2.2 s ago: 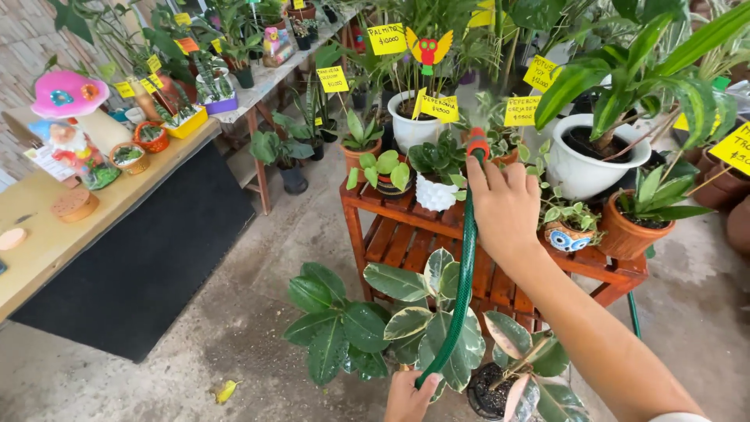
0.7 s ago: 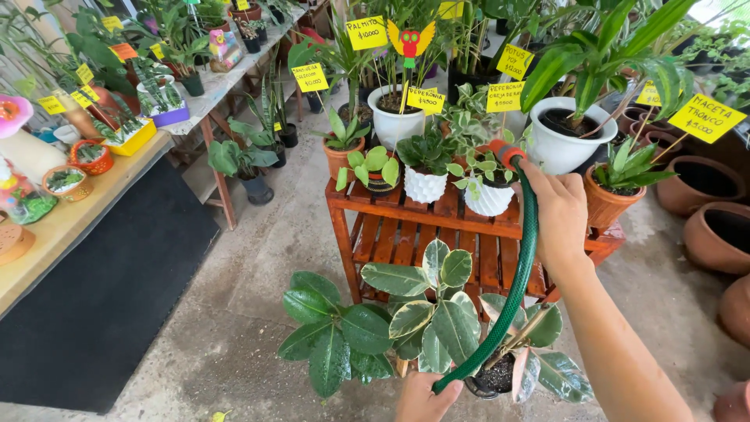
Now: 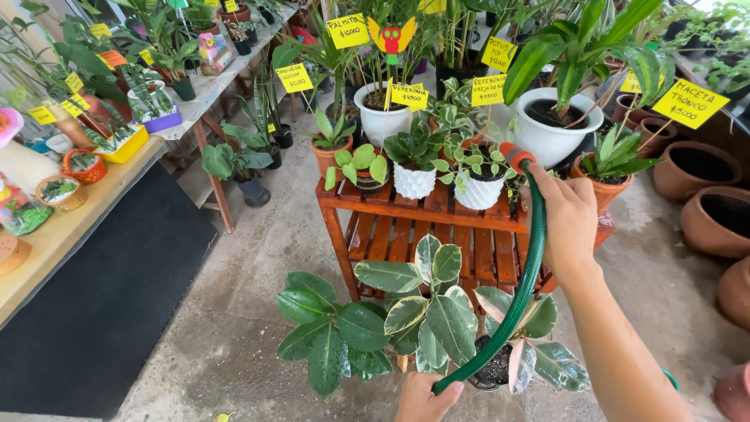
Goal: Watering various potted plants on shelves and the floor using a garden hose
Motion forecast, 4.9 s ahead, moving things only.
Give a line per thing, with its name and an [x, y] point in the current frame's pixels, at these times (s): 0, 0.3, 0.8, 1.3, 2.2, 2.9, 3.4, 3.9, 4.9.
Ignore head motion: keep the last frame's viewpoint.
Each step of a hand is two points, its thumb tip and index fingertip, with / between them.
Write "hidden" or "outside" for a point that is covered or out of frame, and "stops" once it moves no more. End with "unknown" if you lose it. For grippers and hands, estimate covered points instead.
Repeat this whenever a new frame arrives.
green garden hose with orange nozzle: [537, 234] [555, 267] [562, 291] [503, 298] [491, 266] [460, 278] [444, 262] [421, 261] [350, 297]
left hand: [461, 379]/[435, 401] [463, 402]/[431, 420] outside outside [429, 414]/outside [421, 417]/outside [420, 401]/outside [412, 397]/outside [310, 407]/[296, 420]
right hand: [528, 187]/[533, 166] [547, 223]/[554, 201] [562, 254]/[559, 227] [478, 264]/[479, 235] [472, 222]/[476, 202] [436, 238]/[435, 214] [416, 228]/[414, 207] [401, 230]/[397, 208] [304, 270]/[300, 242]

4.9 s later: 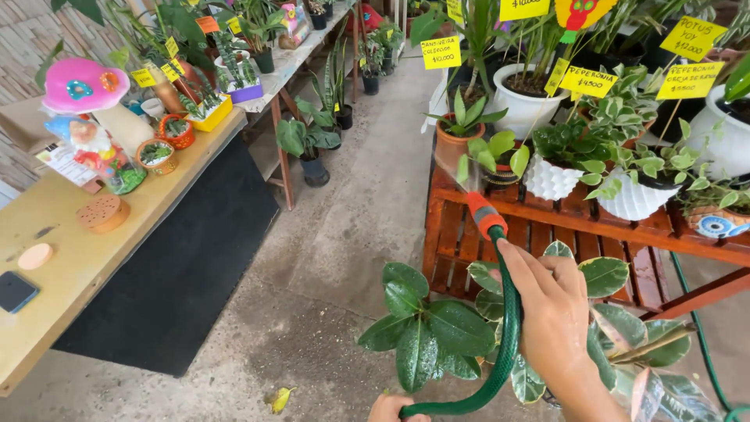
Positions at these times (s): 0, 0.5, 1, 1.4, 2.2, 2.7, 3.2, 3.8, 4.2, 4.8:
green garden hose with orange nozzle: [512, 305] [514, 288] [496, 256] [494, 247] [488, 210] [497, 204] [552, 207] [541, 211] [549, 215] [562, 221]
left hand: [431, 411]/outside [436, 411]/[401, 419] [432, 394]/[404, 412] [436, 370]/[406, 390] [439, 342]/[412, 362] [437, 341]/[410, 361] [455, 341]/[424, 360] [459, 344]/[426, 358] [463, 345]/[430, 362] [464, 351]/[431, 367]
right hand: [498, 274]/[506, 243] [493, 251]/[504, 223] [487, 211]/[488, 188] [484, 194]/[488, 173] [481, 138]/[481, 120] [492, 130]/[500, 111] [558, 132]/[575, 113] [540, 144]/[552, 124] [550, 144]/[564, 126] [565, 151]/[576, 134]

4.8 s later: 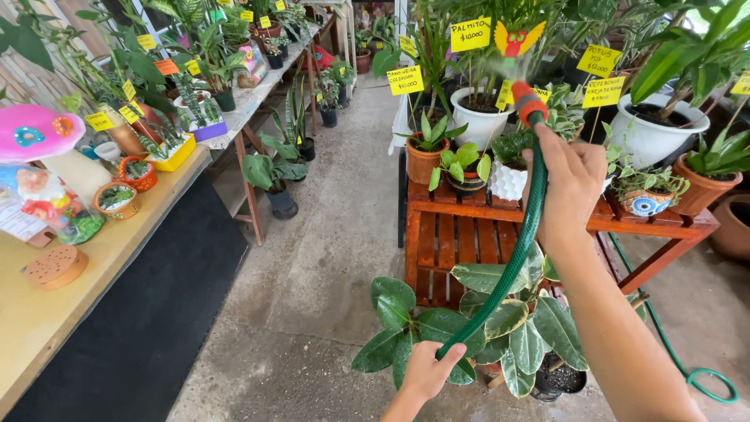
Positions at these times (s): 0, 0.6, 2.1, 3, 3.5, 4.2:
green garden hose with orange nozzle: [536, 205] [526, 195] [437, 261] [367, 214] [364, 203] [365, 202]
yellow Sansevieria price tag: [404, 80] [404, 80] [404, 80] [402, 79] [413, 75] [413, 49]
left hand: [465, 345]/[435, 367] [465, 333]/[437, 359] [409, 379]/[423, 370] [407, 111]/[401, 107] [415, 106]/[421, 109] [414, 85]/[416, 82]
right hand: [532, 142]/[540, 127] [521, 136]/[526, 122] [415, 234]/[414, 222] [342, 191]/[343, 194] [341, 183]/[345, 184] [340, 180]/[343, 180]

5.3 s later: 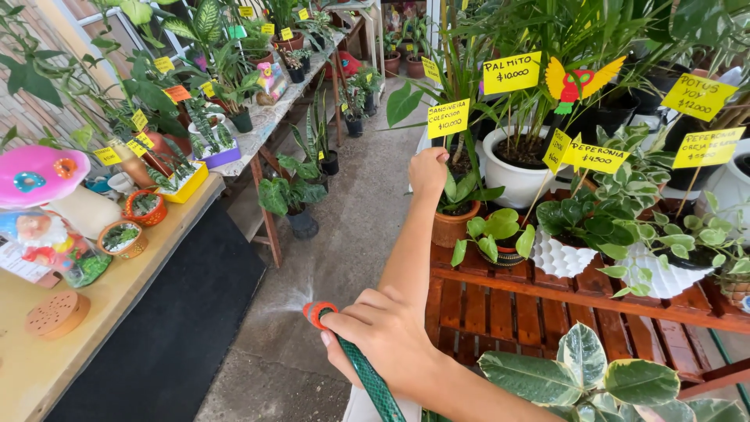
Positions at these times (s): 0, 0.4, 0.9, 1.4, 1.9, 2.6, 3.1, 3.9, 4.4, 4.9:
green garden hose with orange nozzle: [361, 366] [361, 370] [437, 314] [450, 310] [451, 306] [426, 316] [427, 317] [444, 361] [420, 379] [417, 378]
yellow Sansevieria price tag: [448, 118] [444, 119] [438, 119] [438, 119] [438, 119] [434, 120] [429, 119] [443, 117] stops
yellow Palmito price tag: [512, 73] [512, 73] [513, 74] [516, 38] [508, 74] stops
yellow Potus Lemon price tag: [557, 150] [557, 150] [557, 150] [557, 150] [557, 150] [557, 150] [557, 150] [544, 148] [531, 127] [532, 119]
left hand: [441, 154]/[449, 157] [451, 152]/[441, 166] [508, 120]/[512, 132] [500, 95]/[495, 110] [496, 124]/[497, 133] [435, 149]/[426, 146] [432, 145]/[434, 151] [533, 177]/[529, 177] [524, 154]/[526, 151] [525, 145]/[527, 142]
right hand: [329, 329]/[332, 330] [338, 340]/[336, 333] [437, 333]/[431, 312] [451, 332]/[445, 313] [451, 327]/[447, 311] [431, 341]/[424, 328] [432, 344]/[425, 328] [448, 399]/[443, 375] [426, 420]/[418, 395] [423, 421]/[416, 392]

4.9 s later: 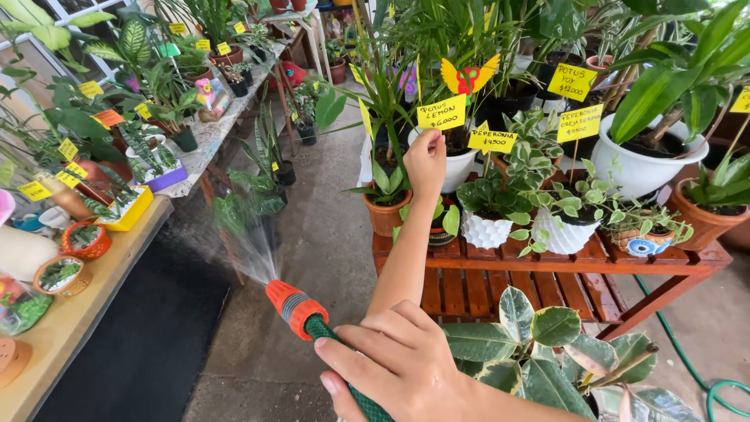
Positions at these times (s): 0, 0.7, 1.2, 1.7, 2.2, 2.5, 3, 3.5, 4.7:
green garden hose with orange nozzle: [323, 335] [331, 330] [338, 328] [349, 328] [370, 318] [380, 316] [465, 287] [539, 278] [540, 286]
yellow Potus Lemon price tag: [442, 114] [444, 136] [444, 137] stops
yellow Peperomia price tag: [492, 141] [492, 141] [492, 141] [492, 141] [481, 144] [476, 145] [469, 147] [459, 148] [525, 82]
left hand: [441, 137]/[443, 134] [445, 158]/[444, 155] [442, 160]/[445, 163] [493, 136]/[492, 115] [474, 130]/[481, 137] [479, 117]/[478, 118] [500, 138]/[494, 121] [488, 135]/[491, 137] [502, 74]/[516, 80]
right hand: [329, 368]/[323, 347] [337, 363]/[331, 342] [343, 363]/[336, 341] [355, 362]/[351, 341] [372, 356]/[370, 333] [387, 356]/[382, 331] [482, 330]/[469, 303] [586, 310]/[544, 294] [587, 336]/[543, 310]

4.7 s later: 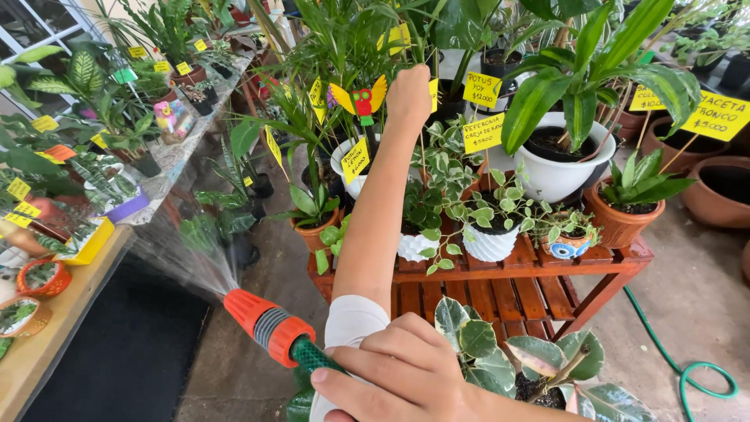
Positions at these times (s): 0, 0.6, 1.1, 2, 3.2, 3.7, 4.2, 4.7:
green garden hose with orange nozzle: [308, 354] [312, 367] [314, 362] [308, 359] [563, 377] [498, 371] [429, 336] outside
yellow Peperomia price tag: [431, 95] [427, 106] [424, 109] [422, 128] [407, 144] stops
left hand: [413, 87]/[424, 93] [402, 104]/[417, 105] [401, 105]/[417, 101] [407, 125]/[412, 124] unknown
right hand: [331, 411]/[320, 376] [334, 421]/[323, 390] [337, 415]/[326, 386] [331, 412]/[319, 380] [547, 272]/[547, 238] [519, 363]/[483, 291] [366, 262]/[367, 226] [613, 269]/[636, 222]

